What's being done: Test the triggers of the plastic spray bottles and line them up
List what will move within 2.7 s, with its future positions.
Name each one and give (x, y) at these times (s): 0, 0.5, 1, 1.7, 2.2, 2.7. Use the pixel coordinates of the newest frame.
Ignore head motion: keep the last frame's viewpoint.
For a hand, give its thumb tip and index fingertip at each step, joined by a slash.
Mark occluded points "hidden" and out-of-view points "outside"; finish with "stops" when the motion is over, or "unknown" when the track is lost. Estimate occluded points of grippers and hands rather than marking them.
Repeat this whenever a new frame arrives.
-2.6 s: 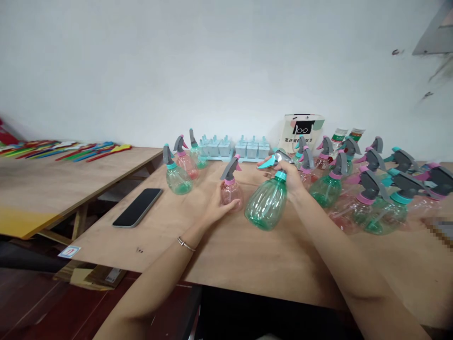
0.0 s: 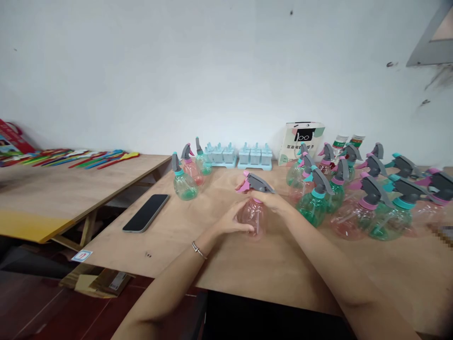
pink spray bottle with pink trigger: (253, 212) (261, 214) (263, 211) (263, 207) (266, 199) (268, 193)
green spray bottle with teal trigger: (183, 182) (182, 181) (215, 189) (220, 191) stops
left hand: (252, 226)/(254, 200) (196, 182)/(171, 175) (224, 194)/(210, 181) (229, 196)/(217, 183) stops
right hand: (244, 193)/(238, 185) (261, 186)/(259, 181) (264, 184)/(260, 174) (266, 182)/(263, 176) unknown

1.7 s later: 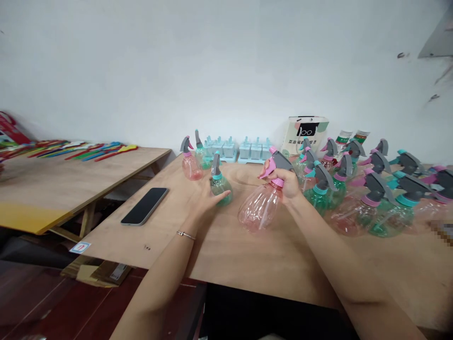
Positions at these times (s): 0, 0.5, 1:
pink spray bottle with pink trigger: (263, 202) (266, 194) (269, 189)

